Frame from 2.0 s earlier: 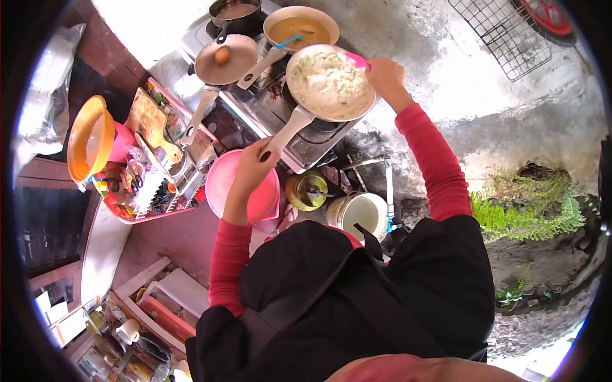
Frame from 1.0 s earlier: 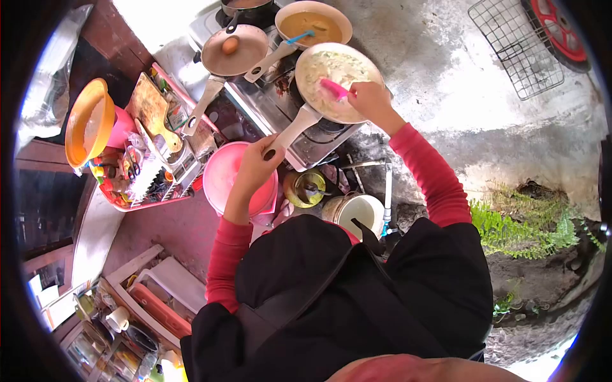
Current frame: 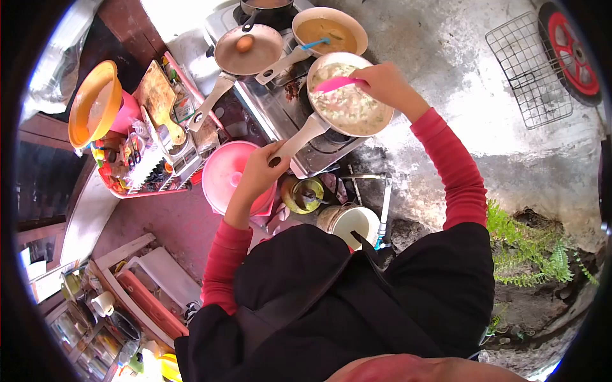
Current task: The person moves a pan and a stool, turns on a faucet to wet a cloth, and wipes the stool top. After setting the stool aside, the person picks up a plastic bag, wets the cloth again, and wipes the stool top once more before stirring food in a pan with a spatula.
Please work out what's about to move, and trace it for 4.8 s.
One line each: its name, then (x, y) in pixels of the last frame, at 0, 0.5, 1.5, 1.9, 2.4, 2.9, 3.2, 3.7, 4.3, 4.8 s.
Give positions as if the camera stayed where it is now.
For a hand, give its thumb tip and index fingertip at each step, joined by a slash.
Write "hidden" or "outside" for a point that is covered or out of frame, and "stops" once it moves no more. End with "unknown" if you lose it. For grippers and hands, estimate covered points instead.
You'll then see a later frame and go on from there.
pink spatula: (340, 83) (354, 62) (390, 94) (383, 118) (346, 110) (367, 81) (350, 98) (350, 108) (377, 103) (340, 105)
left hand: (288, 156)/(286, 142) (287, 157)/(286, 141) (288, 156)/(287, 144) (287, 155)/(286, 144) (287, 156)/(286, 144) (287, 155)/(285, 144) (288, 155)/(291, 147) (276, 143)/(282, 134) (274, 140)/(279, 133) (273, 139)/(279, 134)
right hand: (357, 80)/(357, 78) (373, 58)/(363, 55) (406, 95)/(405, 96) (395, 116)/(401, 120) (364, 104)/(362, 114) (378, 79)/(382, 79) (362, 100)/(365, 98) (362, 113)/(365, 113) (382, 110)/(384, 111) (351, 110)/(355, 111)

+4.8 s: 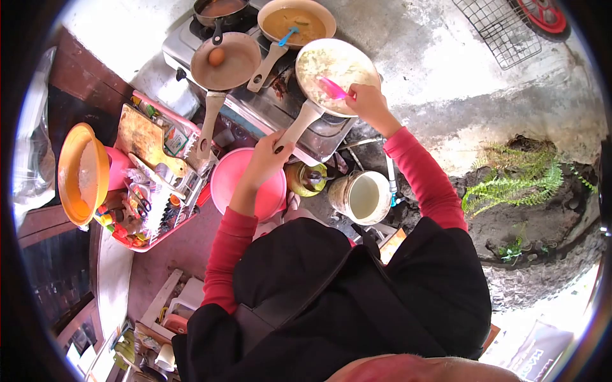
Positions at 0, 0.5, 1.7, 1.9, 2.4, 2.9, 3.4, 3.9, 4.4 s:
pink spatula: (337, 91) (348, 63) (334, 62) (332, 81) (334, 73) (358, 82) (358, 54) (362, 61) (335, 55)
right hand: (349, 93)/(352, 93) (356, 62)/(360, 65) (342, 59)/(348, 59) (337, 77)/(343, 77) (342, 71)/(349, 73) (370, 75)/(373, 75) (369, 57)/(372, 57) (372, 64)/(373, 64) (344, 58)/(347, 59)

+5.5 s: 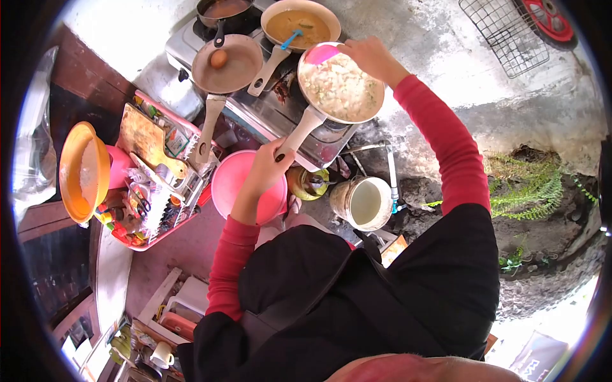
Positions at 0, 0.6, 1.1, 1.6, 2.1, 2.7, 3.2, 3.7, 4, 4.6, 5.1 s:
pink spatula: (326, 53) (374, 76) (373, 106) (369, 81) (373, 92) (345, 101) (358, 76) (350, 98) (365, 77) (343, 84) (368, 59)
right hand: (354, 52)/(343, 48) (392, 79)/(386, 77) (380, 101)/(389, 103) (382, 78)/(385, 80) (382, 90)/(385, 90) (352, 96)/(360, 98) (374, 75)/(375, 82) (359, 88)/(361, 87) (375, 73)/(381, 71) (358, 84)/(361, 86) (379, 64)/(377, 64)

